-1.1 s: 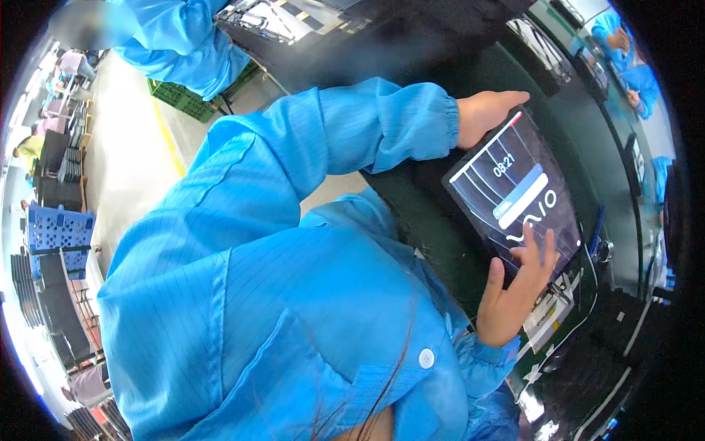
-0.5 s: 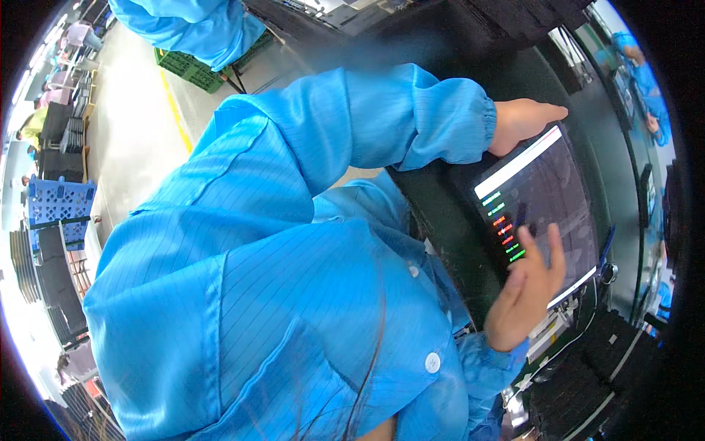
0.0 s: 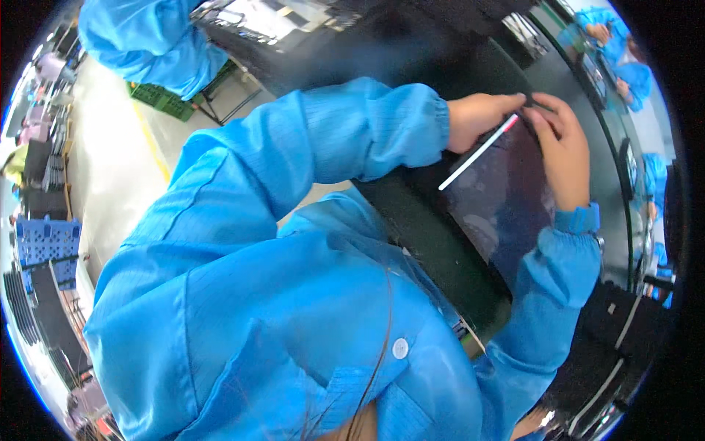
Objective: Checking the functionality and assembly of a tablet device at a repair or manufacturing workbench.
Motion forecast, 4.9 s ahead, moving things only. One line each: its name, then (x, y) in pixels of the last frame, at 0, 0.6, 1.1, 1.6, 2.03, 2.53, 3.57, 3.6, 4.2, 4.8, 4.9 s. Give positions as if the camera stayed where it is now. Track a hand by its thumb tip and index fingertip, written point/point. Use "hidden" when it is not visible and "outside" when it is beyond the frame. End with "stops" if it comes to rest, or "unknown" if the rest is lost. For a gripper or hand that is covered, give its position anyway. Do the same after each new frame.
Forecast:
clear plastic protective sleeve: (507, 202) (512, 212) hidden hidden hidden (512, 200) (510, 198) (520, 213) (559, 254) (513, 198) (513, 195)
left hand: (518, 98)/(528, 133) (501, 120)/(511, 128) (493, 127)/(503, 118) (511, 102)/(522, 108) (505, 72)/(528, 109) (513, 73)/(533, 117) (532, 146)/(540, 133) (535, 146)/(543, 134) (527, 132)/(535, 123) (516, 77)/(537, 124) (515, 79)/(537, 127)
right hand: (536, 113)/(536, 97) (489, 152)/(496, 132) (544, 197)/(544, 185) (569, 247)/(578, 233) (572, 214)/(560, 188) (607, 239)/(590, 224) (532, 209)/(541, 201) (537, 218)/(545, 210) (636, 305)/(625, 307) (508, 240)/(531, 180) (507, 232)/(520, 184)

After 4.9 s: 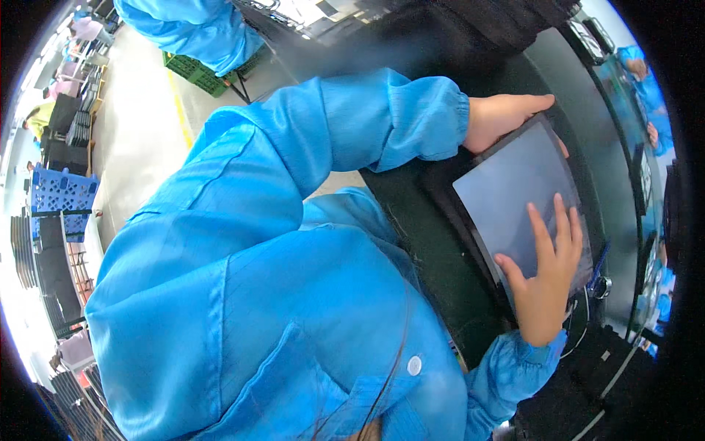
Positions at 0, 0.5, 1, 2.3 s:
right hand: (512, 260)/(535, 213) (589, 279)/(593, 281) (510, 299)/(512, 304) (593, 299)/(581, 298)

